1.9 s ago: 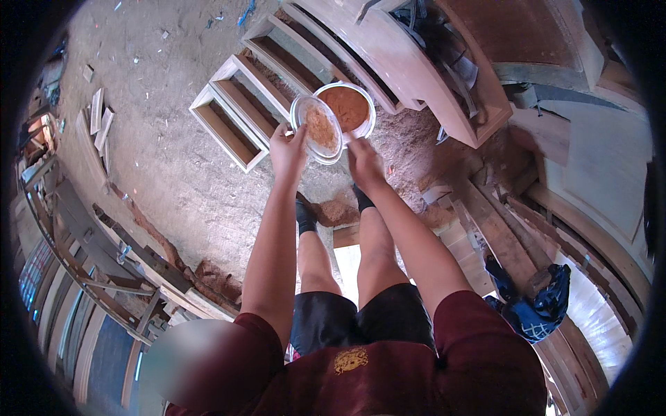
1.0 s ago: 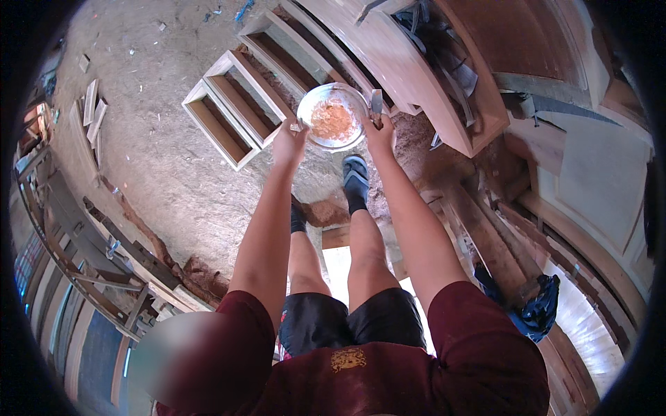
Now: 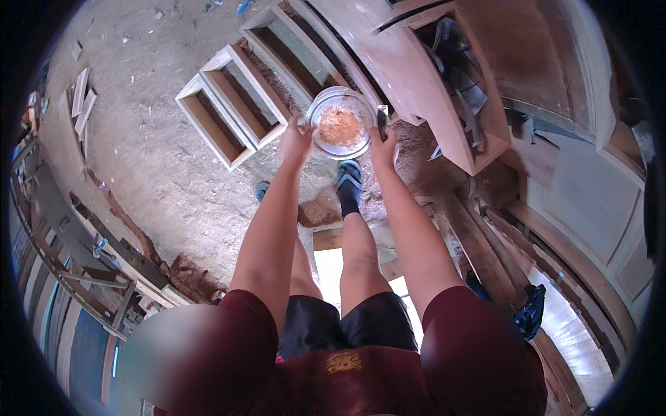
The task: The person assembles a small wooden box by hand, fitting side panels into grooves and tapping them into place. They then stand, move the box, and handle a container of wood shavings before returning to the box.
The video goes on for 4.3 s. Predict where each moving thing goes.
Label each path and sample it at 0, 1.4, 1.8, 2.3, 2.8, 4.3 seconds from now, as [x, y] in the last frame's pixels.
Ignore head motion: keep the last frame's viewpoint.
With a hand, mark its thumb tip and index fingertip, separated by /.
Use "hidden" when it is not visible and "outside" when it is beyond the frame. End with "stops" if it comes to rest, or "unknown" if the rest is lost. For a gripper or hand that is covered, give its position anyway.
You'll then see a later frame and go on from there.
white plastic bucket: [341, 122] [389, 169] stops
stained white bucket lid: [340, 125] [396, 182] stops
putty knife: [382, 121] [402, 182] [336, 212] [269, 251] [238, 257] [269, 295]
small wooden box frame: [387, 8] [387, 8] [387, 8] [387, 8] outside [250, 94]
left hand: [315, 125]/[301, 114] [352, 218]/[346, 223] [319, 247]/[318, 257] [258, 244]/[273, 261] [232, 258]/[251, 268] [257, 282]/[273, 293]
right hand: [372, 126]/[377, 132] [393, 187]/[394, 191] [325, 212]/[323, 219] [265, 225]/[266, 223] [373, 2]/outside [242, 128]/[251, 113]

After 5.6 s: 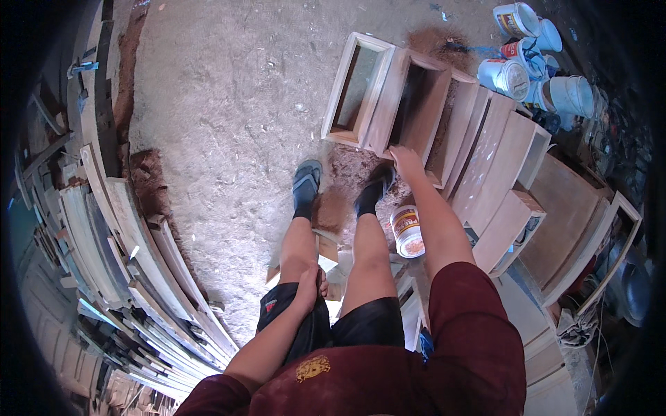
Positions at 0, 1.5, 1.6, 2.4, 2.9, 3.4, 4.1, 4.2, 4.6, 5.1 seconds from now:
putty knife: [318, 281] [331, 245] [338, 245] [388, 232] [380, 242] [381, 242] [347, 213] [329, 205] [299, 194] [393, 231]
bundle of gray sandpaper strips: [523, 233] [523, 233] [523, 233] [523, 233] [494, 198] [474, 190] [504, 243] [496, 261] [453, 309] [456, 273]
left hand: [312, 260]/[321, 280] [342, 248]/[336, 254] [349, 249]/[340, 255] [389, 249]/[375, 259] [381, 255]/[368, 264] [385, 251]/[373, 260] [345, 229]/[329, 236] [328, 219]/[311, 226] [301, 207]/[287, 207] [389, 243]/[377, 249]
right hand: [395, 159]/[391, 148] [460, 203]/[458, 202] [475, 232]/[477, 231] [491, 239]/[488, 243] [484, 195]/[482, 194] [483, 192]/[485, 191] [505, 280]/[513, 276] [499, 299]/[504, 295] [457, 338]/[459, 336] [466, 306]/[464, 307]

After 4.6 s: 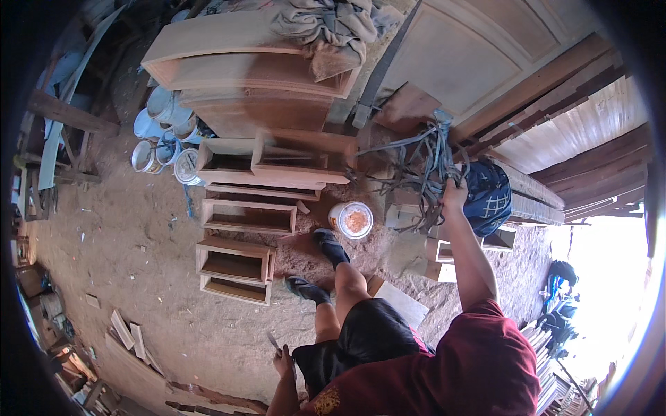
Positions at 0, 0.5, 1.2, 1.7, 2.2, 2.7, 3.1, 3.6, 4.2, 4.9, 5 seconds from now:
putty knife: [276, 344] [291, 299] [300, 299] [302, 307] [288, 338] [294, 372] [298, 372] [301, 367] [301, 366] [299, 354] [301, 348]
small wooden box frame: [303, 157] [303, 157] [303, 156] [301, 167] [255, 280] [231, 304] [229, 289] [233, 288] [229, 295] stops
bundle of gray sandpaper strips: [427, 166] [405, 144] [377, 146] stops
left hand: [284, 344]/[285, 350] [302, 300]/[303, 311] [311, 296]/[317, 305] [312, 305]/[321, 309] [295, 337]/[305, 340] [299, 369]/[307, 374] [303, 369]/[310, 375] [305, 367]/[310, 368] [305, 365]/[311, 367] [307, 350]/[313, 357] [308, 345]/[314, 351]
right hand: [447, 177]/[448, 172] [426, 145]/[430, 145] [354, 155]/[362, 157] [357, 171]/[361, 167] [316, 269]/[321, 263] [268, 300]/[273, 294] [263, 285]/[270, 279] [271, 278]/[277, 277] [272, 274]/[282, 274] [258, 284]/[251, 266] [255, 269]/[248, 250]

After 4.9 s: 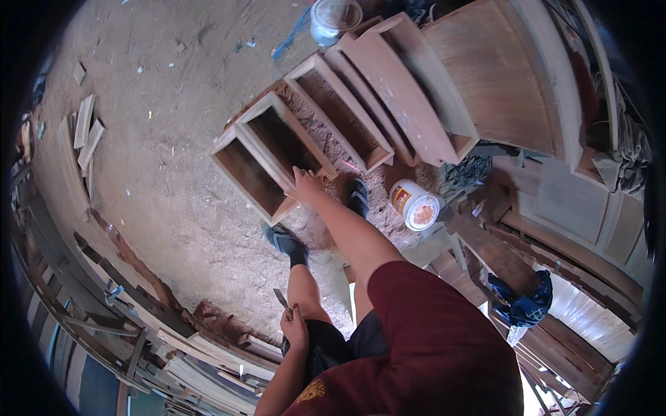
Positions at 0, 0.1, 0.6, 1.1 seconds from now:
putty knife: [283, 303] [292, 298] [330, 261] [333, 274]
left hand: [297, 305]/[298, 316] [303, 301]/[305, 311] [345, 260]/[348, 271] [348, 277]/[353, 287]
right hand: [289, 190]/[297, 165] [306, 175]/[316, 149] [416, 121]/[424, 106] [414, 124]/[422, 111]

